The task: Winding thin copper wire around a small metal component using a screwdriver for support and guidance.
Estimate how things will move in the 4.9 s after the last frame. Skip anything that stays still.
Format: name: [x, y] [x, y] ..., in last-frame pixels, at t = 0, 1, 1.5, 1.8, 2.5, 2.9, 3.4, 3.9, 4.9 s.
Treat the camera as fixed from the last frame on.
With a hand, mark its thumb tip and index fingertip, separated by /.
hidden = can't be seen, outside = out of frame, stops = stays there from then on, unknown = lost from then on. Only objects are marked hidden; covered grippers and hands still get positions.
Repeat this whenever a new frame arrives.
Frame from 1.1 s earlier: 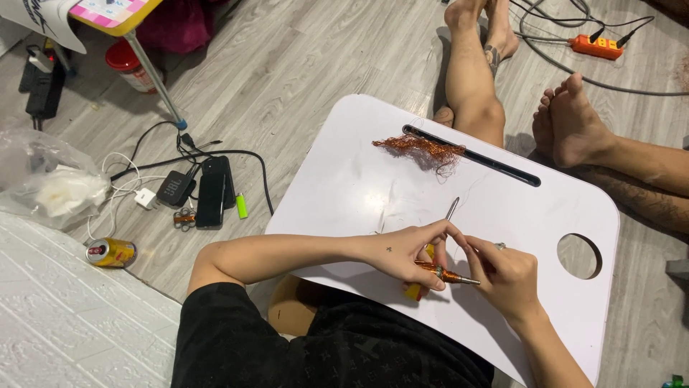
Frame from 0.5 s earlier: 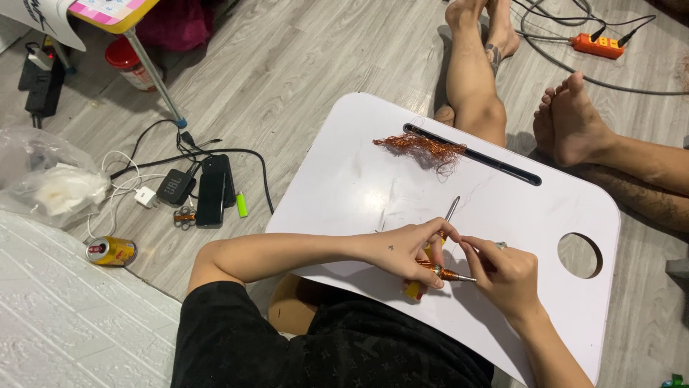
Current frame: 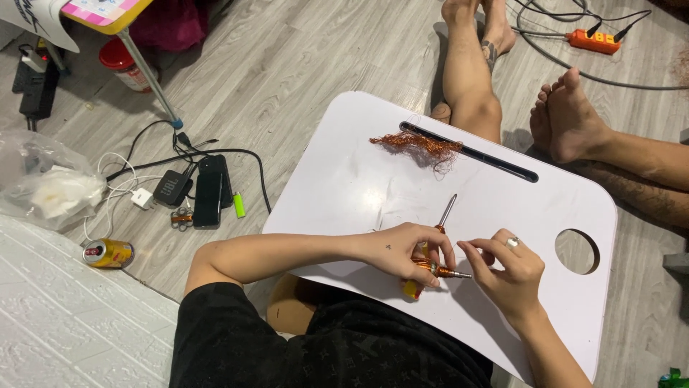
small metal rotor wound with copper wire: [436, 269] [431, 224] [444, 279] [438, 277] [440, 229] [444, 236] [440, 275] [436, 285] [443, 225]
left hand: [432, 285]/[448, 268] [440, 233]/[449, 222] [442, 293]/[467, 240] [437, 295]/[454, 276] [444, 239]/[442, 233] [444, 245]/[455, 235] [441, 287]/[461, 248] [435, 299]/[446, 285] [445, 233]/[447, 230]
right hand: [464, 245]/[468, 246] [459, 264]/[457, 269] [478, 250]/[484, 259] [472, 254]/[488, 264] [463, 254]/[457, 252] [454, 262]/[445, 260] [467, 259]/[480, 273] [456, 273]/[476, 279] [462, 263]/[457, 259]

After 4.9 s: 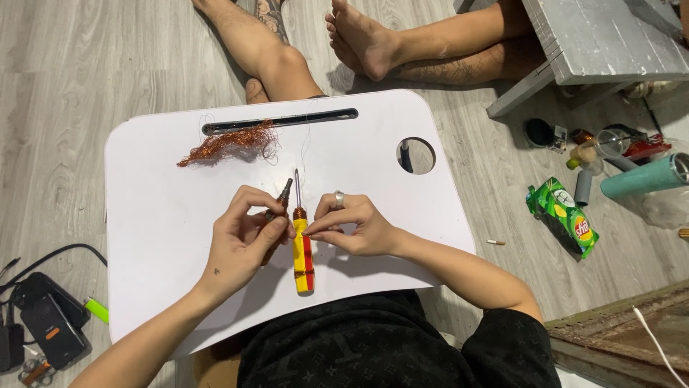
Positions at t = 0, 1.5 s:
small metal rotor wound with copper wire: [276, 211] [205, 229]
left hand: [282, 218]/[282, 213] [260, 210]/[271, 189]
right hand: [314, 234]/[306, 234] [342, 226]/[331, 219]

